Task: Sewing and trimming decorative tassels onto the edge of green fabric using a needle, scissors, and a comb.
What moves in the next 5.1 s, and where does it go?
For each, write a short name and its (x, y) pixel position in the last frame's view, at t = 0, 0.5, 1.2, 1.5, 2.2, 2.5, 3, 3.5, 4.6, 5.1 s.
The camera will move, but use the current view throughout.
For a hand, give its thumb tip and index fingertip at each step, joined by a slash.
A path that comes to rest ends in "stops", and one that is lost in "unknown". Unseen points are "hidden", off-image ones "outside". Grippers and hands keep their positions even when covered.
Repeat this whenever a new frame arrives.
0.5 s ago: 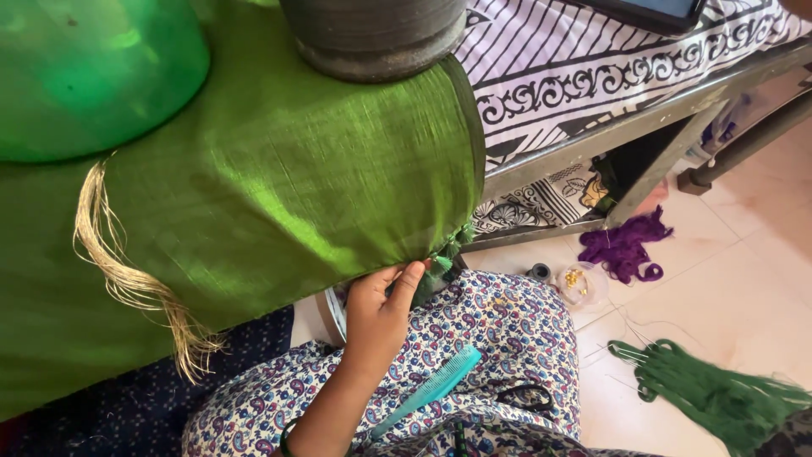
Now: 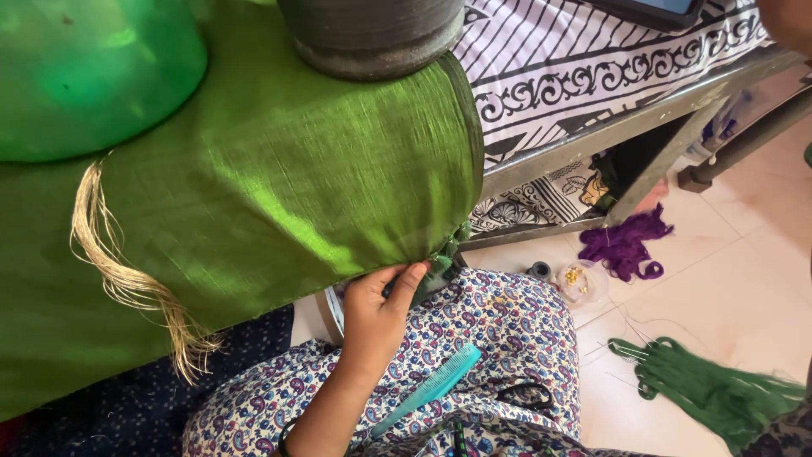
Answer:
green silk fabric: (254, 203) (253, 192) (216, 200) (222, 190) (231, 185) (245, 182) (238, 193) (235, 191) (240, 186) (253, 188)
dark green thread tassel: (422, 287) (426, 285) (432, 289) (457, 265) (440, 264) (432, 264) (419, 264) (419, 267) (416, 280) (414, 282)
bundle of gold threads: (131, 282) (131, 282) (131, 282) (131, 282) (170, 242) (174, 235) stops
single gold thread strand: hidden hidden hidden hidden hidden hidden (428, 294) (414, 274) hidden hidden
left hand: (420, 269)/(425, 264) (424, 269)/(432, 266) (426, 261)/(432, 251) (438, 241)/(449, 234) (437, 246)/(437, 242) (437, 256)/(433, 260) (403, 251)/(415, 244) (403, 253)/(417, 248) (407, 268)/(420, 267) (402, 270)/(415, 270)

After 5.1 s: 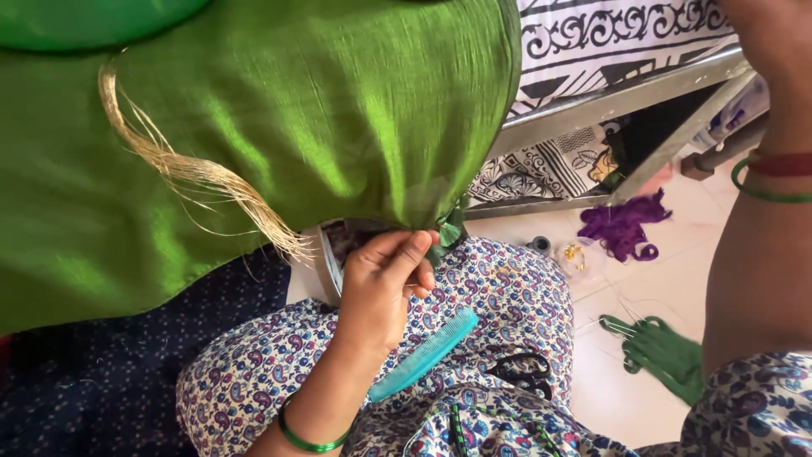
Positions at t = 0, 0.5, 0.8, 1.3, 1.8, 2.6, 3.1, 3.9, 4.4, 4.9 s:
green silk fabric: (273, 140) (261, 139) (246, 149) (231, 162) (225, 154) (236, 150) (237, 152) (225, 154) (239, 142) (224, 147)
dark green thread tassel: (434, 254) (436, 239) (431, 237) (418, 246) (404, 255) (415, 254) (409, 259) (409, 248) (430, 245) (424, 256)
single gold thread strand: hidden hidden hidden (443, 229) (438, 228) (432, 227) (442, 255) (412, 227) (439, 242) (443, 229)
left hand: (423, 240)/(436, 242) (421, 227)/(434, 229) (423, 221)/(438, 220) (433, 243)/(439, 245) (398, 227)/(403, 223) (417, 239)/(418, 226) (413, 235)/(417, 227) (416, 239)/(408, 234) (421, 245)/(420, 230) (409, 243)/(406, 229)

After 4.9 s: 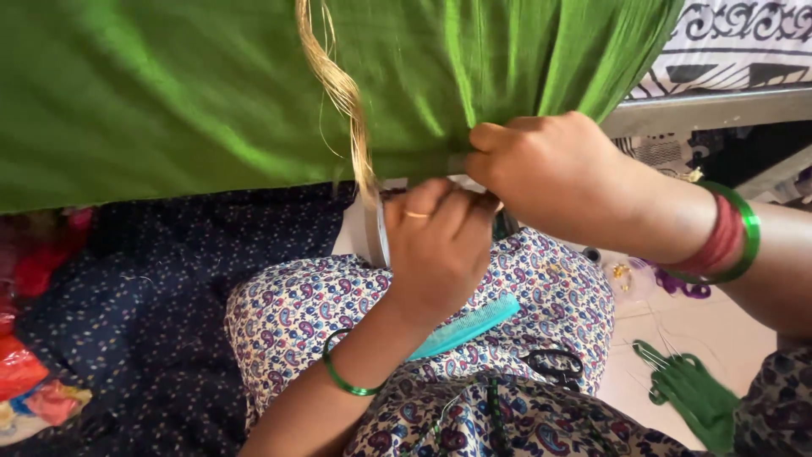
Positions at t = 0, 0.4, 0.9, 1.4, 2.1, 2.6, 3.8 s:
green silk fabric: (336, 76) (332, 81) (351, 83) (357, 82) (362, 87) (358, 86) (368, 90)
single gold thread strand: (519, 205) (523, 197) (512, 204) (514, 207) (511, 206) (502, 194) (523, 213)
left hand: (491, 208)/(493, 193) (514, 209)/(513, 199) (501, 218)/(501, 205) (508, 215)/(503, 206) (510, 211)/(499, 210) (495, 199)/(487, 195) (510, 220)/(512, 213)
right hand: (501, 182)/(485, 174) (539, 197)/(542, 184) (532, 217)/(544, 192) (537, 208)/(538, 201) (524, 204)/(521, 203) (524, 204)/(525, 200) (551, 204)/(547, 192)

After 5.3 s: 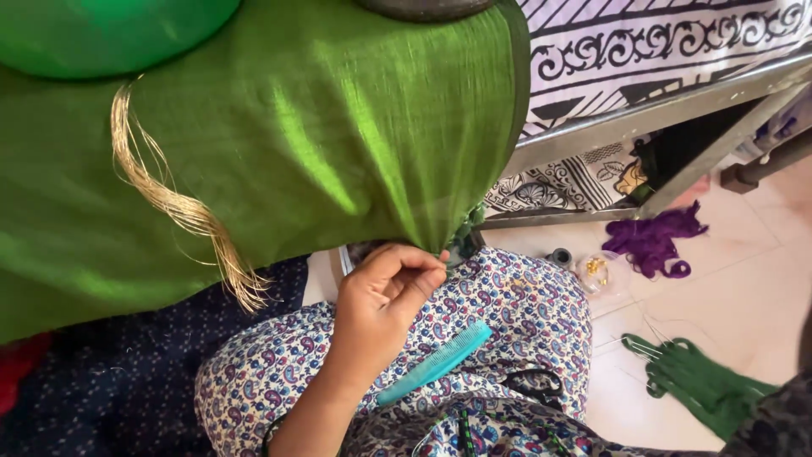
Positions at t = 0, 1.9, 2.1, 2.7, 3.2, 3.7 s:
dark green thread tassel: (447, 259) (464, 273) (468, 261) stops
left hand: (438, 276)/(439, 270) (455, 277)/(456, 272) (458, 277)/(460, 272) (455, 277)/(457, 272) stops

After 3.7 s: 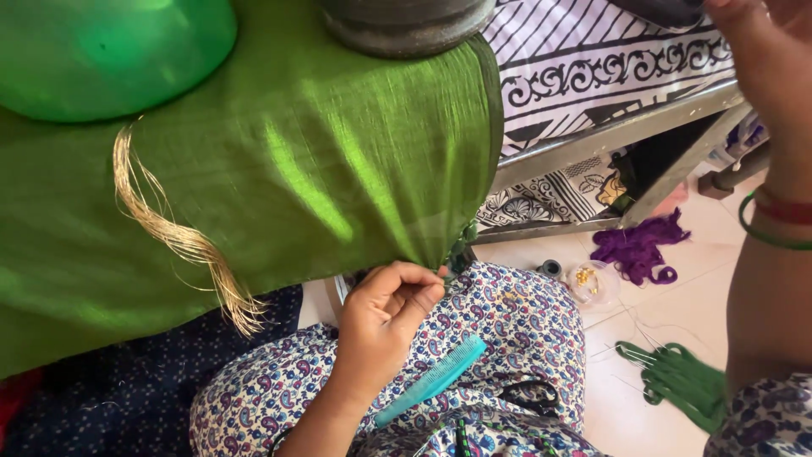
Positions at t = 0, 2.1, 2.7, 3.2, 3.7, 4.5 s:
dark green thread tassel: (448, 277) (450, 275) (434, 284) (428, 274) (427, 293) (429, 274)
single gold thread strand: hidden (448, 271) (437, 280) (434, 266) (433, 270) (426, 266)
left hand: (438, 293)/(438, 286) (439, 281)/(439, 274) (432, 297)/(432, 294) (444, 301)/(435, 287) (409, 295)/(414, 273) (412, 276)/(409, 276)
right hand: outside (553, 271)/(554, 242) (450, 254)/(446, 255) (448, 284)/(445, 277) (458, 273)/(455, 265) (467, 264)/(448, 253)

